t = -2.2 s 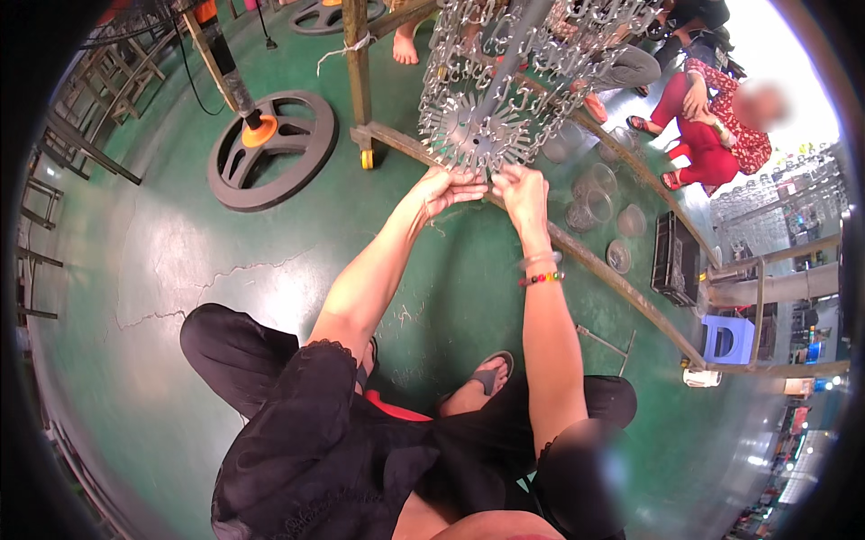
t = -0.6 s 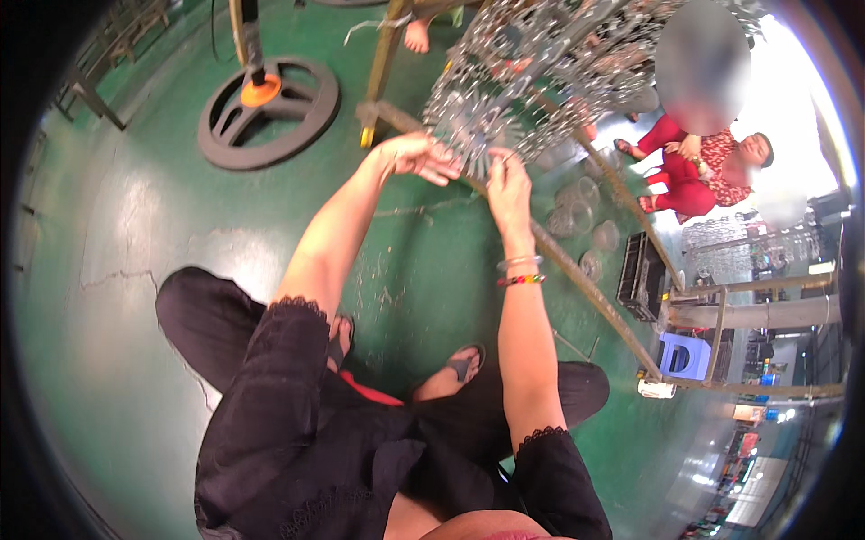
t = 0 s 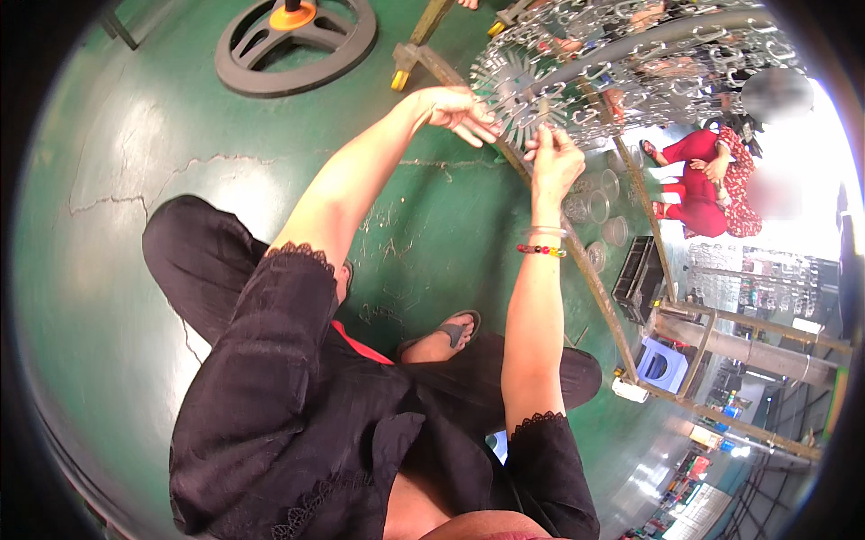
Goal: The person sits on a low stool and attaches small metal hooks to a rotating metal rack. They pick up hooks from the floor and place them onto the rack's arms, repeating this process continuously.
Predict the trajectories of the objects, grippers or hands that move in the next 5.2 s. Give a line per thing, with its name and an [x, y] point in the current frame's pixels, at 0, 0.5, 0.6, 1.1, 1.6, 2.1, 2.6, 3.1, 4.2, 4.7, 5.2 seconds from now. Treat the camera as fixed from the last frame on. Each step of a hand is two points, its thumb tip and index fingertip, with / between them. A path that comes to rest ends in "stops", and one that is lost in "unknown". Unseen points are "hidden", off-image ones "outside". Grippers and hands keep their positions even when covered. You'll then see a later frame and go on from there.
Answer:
round spoked metal rack with hanging hooks: [543, 81] [550, 83] [550, 84] [556, 81] [522, 54] [540, 76] stops
thin wire hook: hidden hidden hidden hidden hidden hidden hidden hidden [353, 227] [374, 216] [529, 199]
left hand: [494, 119]/[499, 125] [496, 146]/[481, 143] [549, 163]/[541, 149] [561, 165]/[568, 159] [551, 171]/[560, 168] [548, 210]/[552, 205] [539, 240]/[536, 237] [389, 295]/[392, 289] [355, 248]/[350, 243] [374, 220]/[370, 218] [527, 213]/[526, 207]
right hand: [541, 127]/[540, 126] [544, 150]/[556, 136] [542, 157]/[555, 142] [584, 172]/[593, 157] [581, 162]/[581, 156] [547, 216]/[550, 200] [546, 254]/[550, 244] [591, 255]/[590, 249] [583, 246]/[584, 235] [552, 240]/[550, 231] [532, 209]/[532, 199]

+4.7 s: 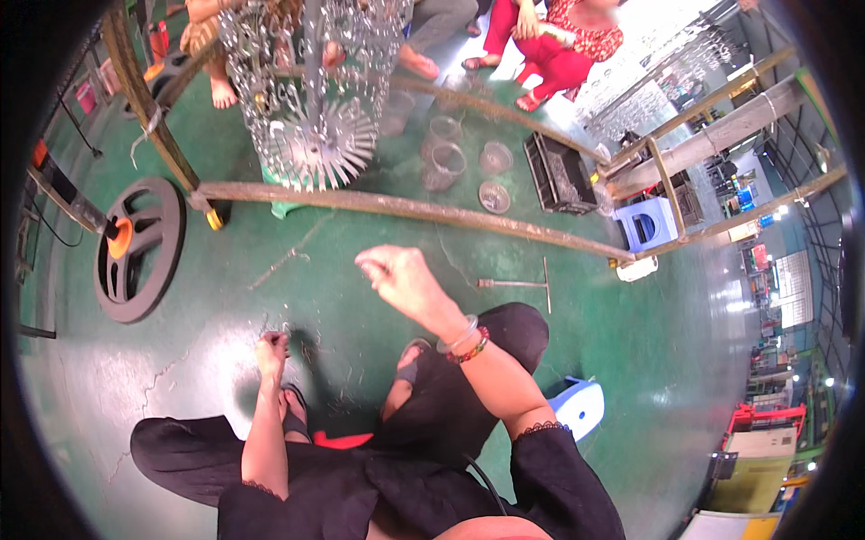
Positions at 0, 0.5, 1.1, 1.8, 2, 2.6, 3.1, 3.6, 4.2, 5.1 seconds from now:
round spoked metal rack with hanging hooks: [316, 108] [316, 108] [316, 108] [327, 98] [323, 99] [281, 115] [259, 133] stops
thin wire hook: [281, 332] [308, 258] [295, 244] [282, 226] [289, 193] [286, 181] [306, 195] [327, 193] [317, 195] hidden
left hand: [282, 336]/[281, 336] [312, 272]/[310, 266] [299, 256]/[301, 254] [285, 234]/[284, 231] [286, 201]/[287, 197] [282, 192]/[278, 185] [306, 212]/[299, 207] [330, 204]/[321, 195] [311, 215]/[311, 195] [239, 282]/[243, 265]
right hand: [365, 265]/[358, 258] [320, 260]/[315, 252] [315, 262]/[309, 251] [328, 140]/[327, 131] [324, 130]/[323, 131] [294, 170]/[296, 165] [320, 187]/[326, 179] [332, 195]/[342, 182] [320, 199]/[322, 192] [320, 163]/[326, 160]

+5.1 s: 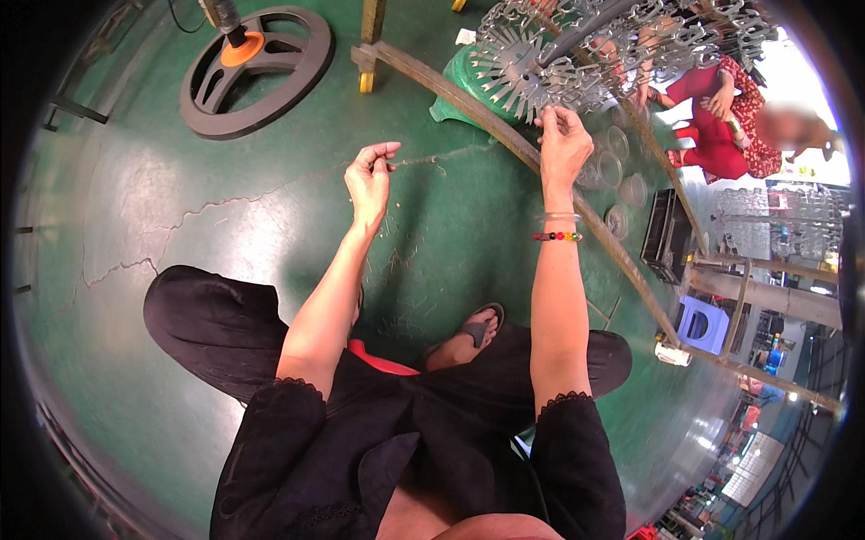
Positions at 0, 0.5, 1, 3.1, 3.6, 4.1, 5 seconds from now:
left hand: [379, 159]/[395, 146] [359, 183]/[358, 177] [336, 231]/[334, 228] [369, 269]/[365, 263] [399, 270]/[394, 265] [408, 298]/[412, 285] [360, 236]/[359, 228]
right hand: [547, 108]/[549, 108] [571, 107]/[580, 108] [568, 108]/[578, 107] unknown

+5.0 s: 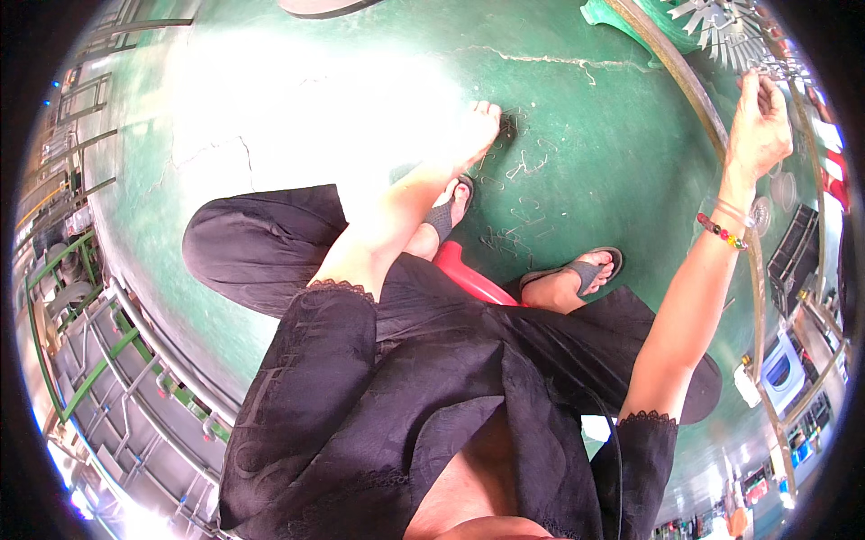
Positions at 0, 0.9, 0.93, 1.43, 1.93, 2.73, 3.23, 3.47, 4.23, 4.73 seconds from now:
thin wire hook: hidden [513, 125] [513, 125] [548, 92] [722, 92] [707, 86] [702, 54] [707, 56] [695, 46] [692, 44]
left hand: [487, 129]/[487, 120] [501, 137]/[498, 127] [505, 136]/[501, 126] [539, 98]/[541, 102] [712, 93]/[718, 90] [699, 91]/[703, 90] [687, 36]/[688, 39] [690, 37]/[692, 43] [685, 37]/[688, 42] [679, 34]/[680, 40]
right hand: [749, 72]/[755, 75] [755, 77]/[763, 79] [757, 79]/[765, 81] [752, 85]/[753, 82] [739, 96]/[734, 95] [720, 87]/[715, 87] [721, 61]/[725, 67] [723, 53]/[726, 61] [707, 45]/[714, 55] [710, 46]/[714, 53]

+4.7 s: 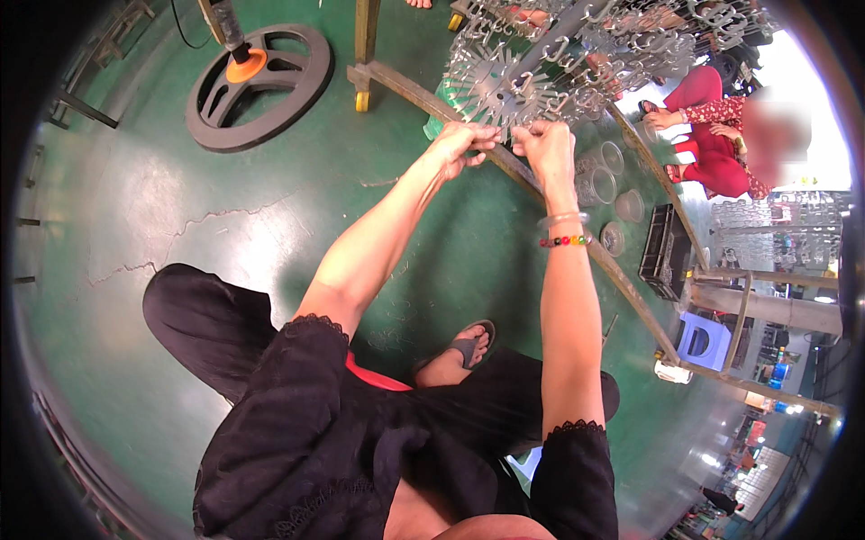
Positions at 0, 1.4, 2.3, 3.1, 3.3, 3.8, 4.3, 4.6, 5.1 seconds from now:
round spoked metal rack with hanging hooks: [527, 65] [501, 58] [500, 154] stops
small silver metal hook clasp: hidden hidden hidden hidden hidden [526, 253] [507, 254] [503, 254] [472, 255]
left hand: [493, 129]/[496, 133] [452, 127]/[454, 116] [551, 163]/[549, 152] unknown
right hand: [517, 130]/[523, 133] [511, 148]/[514, 147] [570, 170]/[580, 158] [564, 193]/[558, 173] [559, 216]/[558, 205] [530, 251]/[527, 243] [508, 254]/[505, 246] [505, 255]/[502, 246] [470, 257]/[469, 251]

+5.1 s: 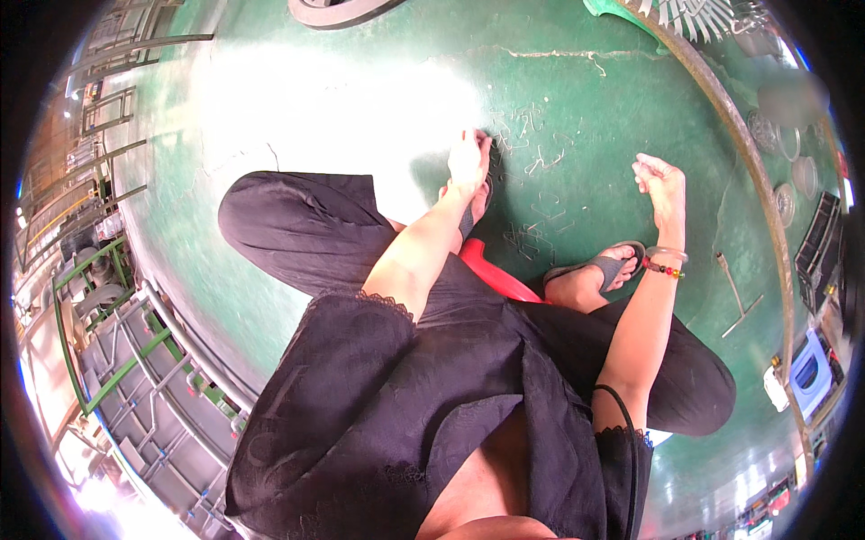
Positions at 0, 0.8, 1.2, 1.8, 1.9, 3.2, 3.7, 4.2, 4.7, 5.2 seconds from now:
thin wire hook: hidden [509, 142] [540, 126] [610, 85] [598, 85] [725, 88] [742, 46] [756, 60] [750, 84] [740, 60]
small silver metal hook clasp: [641, 162] [643, 139] [608, 146] [609, 127] [605, 118] hidden [753, 18] [766, 63] [747, 94] hidden
left hand: [493, 144]/[486, 139] [509, 151]/[509, 149] [539, 137]/[543, 136] [604, 111]/[604, 108] [598, 101]/[597, 101] [720, 100]/[710, 86] [738, 63]/[725, 49] [754, 69]/[741, 53] [749, 77]/[747, 63] [723, 73]/[735, 54]
right hand: [638, 163]/[638, 156] [645, 149]/[639, 144] [615, 158]/[611, 151] [615, 140]/[612, 131] [612, 140]/[611, 130] unknown

